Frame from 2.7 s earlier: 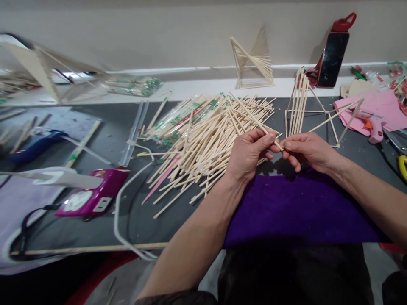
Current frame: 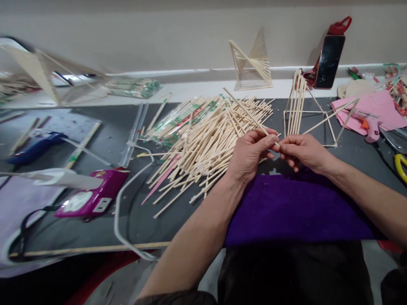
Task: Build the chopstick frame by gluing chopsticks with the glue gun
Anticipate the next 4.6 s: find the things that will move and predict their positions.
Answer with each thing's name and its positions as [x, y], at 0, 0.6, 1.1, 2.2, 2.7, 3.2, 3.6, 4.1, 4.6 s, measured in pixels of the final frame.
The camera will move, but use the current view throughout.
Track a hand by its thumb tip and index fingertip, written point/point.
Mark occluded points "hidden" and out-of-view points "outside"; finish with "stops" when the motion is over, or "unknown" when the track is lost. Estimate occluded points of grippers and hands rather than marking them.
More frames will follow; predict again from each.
wooden chopstick: [252, 117] [257, 128] [260, 126] [277, 132] [281, 132] [308, 98] [318, 83] [317, 92] [308, 104]
left hand: [278, 137]/[276, 135] [266, 133]/[272, 129] [277, 136]/[274, 139] [292, 145]/[284, 147] [295, 149]/[289, 151] [314, 125]/[310, 128] [313, 114]/[313, 122] [296, 145]/[302, 141] [296, 139]/[307, 137]
right hand: [274, 148]/[279, 153] [280, 141]/[280, 146] [277, 150]/[281, 158] [357, 72]/[351, 73] outside [321, 78]/[321, 85] [316, 72]/[327, 73] [316, 85]/[321, 85] [305, 99]/[311, 98]

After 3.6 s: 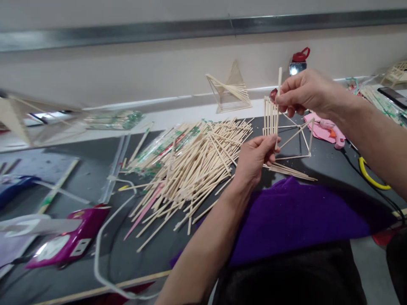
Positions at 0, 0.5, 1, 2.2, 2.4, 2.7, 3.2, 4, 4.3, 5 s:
wooden chopstick: [277, 112] [285, 114] [279, 124] [276, 132] stops
left hand: [279, 136]/[280, 142] [274, 161]/[279, 156] [274, 155]/[282, 152] [275, 155]/[284, 153] [274, 155]/[282, 153] [275, 155]/[281, 153] [276, 154]/[282, 154] [275, 154]/[282, 154] stops
right hand: [273, 104]/[282, 106] [282, 108]/[286, 108] [276, 120]/[280, 118] [273, 122]/[278, 123] [273, 123]/[279, 123] [272, 124]/[277, 124] [272, 125]/[278, 124] [272, 125]/[278, 125] [271, 125]/[278, 124] [278, 107]/[278, 108]

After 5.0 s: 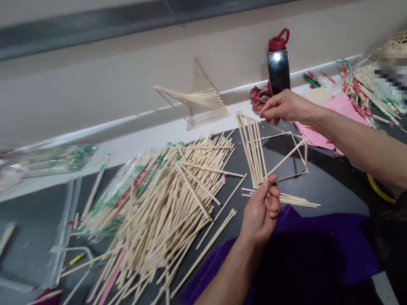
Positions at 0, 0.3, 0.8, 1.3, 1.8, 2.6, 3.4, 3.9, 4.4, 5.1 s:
right hand: [262, 118]/[262, 118] [258, 119]/[251, 119] stops

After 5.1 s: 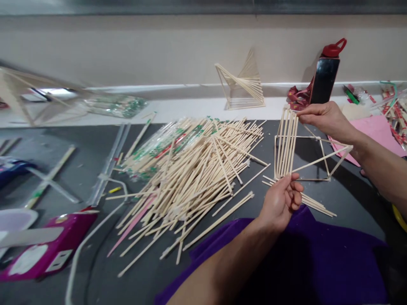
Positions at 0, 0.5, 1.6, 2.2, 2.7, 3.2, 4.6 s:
wooden chopstick: [294, 144] [294, 144] [312, 167] [294, 184] [280, 213] [272, 247] [310, 202]
scissors with yellow and red handles: [399, 216] [399, 216] [399, 216] [399, 216] [399, 216] [399, 216] outside
left hand: [288, 176]/[298, 177] [290, 175]/[298, 176] [292, 177]/[296, 184] [293, 183]/[299, 197] [262, 199]/[279, 185] [275, 222]/[287, 203] [320, 214]/[302, 209]
right hand: [298, 119]/[294, 117] [298, 118]/[295, 117] [339, 162]/[324, 149] [300, 185]/[305, 189] [290, 223]/[277, 249] [278, 208]/[276, 210] outside

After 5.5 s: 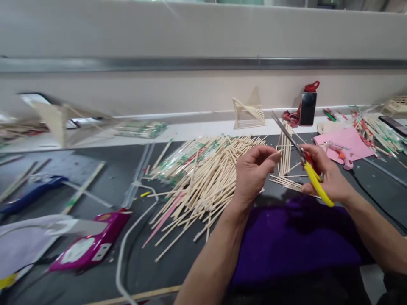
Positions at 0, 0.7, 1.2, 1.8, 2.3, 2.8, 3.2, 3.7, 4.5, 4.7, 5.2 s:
wooden chopstick: [279, 152] [277, 162] [276, 161] [281, 163] [279, 163] [278, 160] [277, 161] [282, 165] stops
scissors with yellow and red handles: [303, 159] [297, 169] [296, 170] [297, 172] [299, 173] [298, 172] [297, 172] [299, 173] stops
left hand: [280, 155]/[277, 157] [278, 165]/[275, 165] [277, 162]/[273, 162] [283, 166]/[276, 167] [278, 166]/[275, 166] [281, 165]/[276, 163] [279, 164]/[275, 164] [285, 167]/[281, 169] [286, 168]/[282, 167] [282, 166]/[281, 166] [284, 168]/[284, 168]
right hand: [297, 192]/[299, 150] [293, 203]/[292, 166] [292, 203]/[290, 168] [290, 195]/[288, 166] [302, 187]/[289, 168] [302, 186]/[290, 170] [294, 188]/[290, 169] [290, 195]/[289, 170] [303, 188]/[291, 172] [296, 188]/[291, 172] [292, 194]/[291, 172]

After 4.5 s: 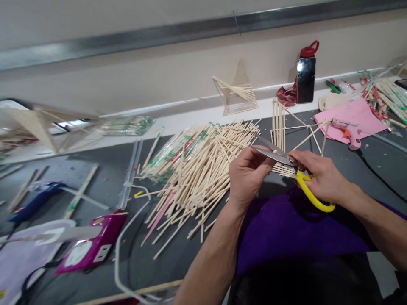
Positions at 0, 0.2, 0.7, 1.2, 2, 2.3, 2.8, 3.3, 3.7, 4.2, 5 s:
scissors with yellow and red handles: [294, 164] [292, 161] [293, 163] [295, 163] [294, 163] [295, 164] [295, 163] [293, 163] [295, 164] [295, 162] [304, 158]
left hand: [276, 157]/[272, 155] [272, 155]/[271, 154] [274, 157]/[274, 157] [275, 157]/[275, 157] [273, 159]/[274, 158] [274, 159]/[275, 159] [276, 157]/[274, 158] [274, 158]/[275, 158] [277, 159]/[276, 160] [275, 158]/[276, 159] [271, 152]/[272, 146]
right hand: [300, 176]/[285, 159] [291, 177]/[285, 159] [287, 185]/[285, 160] [297, 175]/[287, 160] [288, 183]/[287, 161] [287, 186]/[287, 162] [297, 175]/[288, 161] [289, 182]/[288, 159] [288, 184]/[288, 161] [300, 175]/[288, 160] [295, 170]/[295, 155]

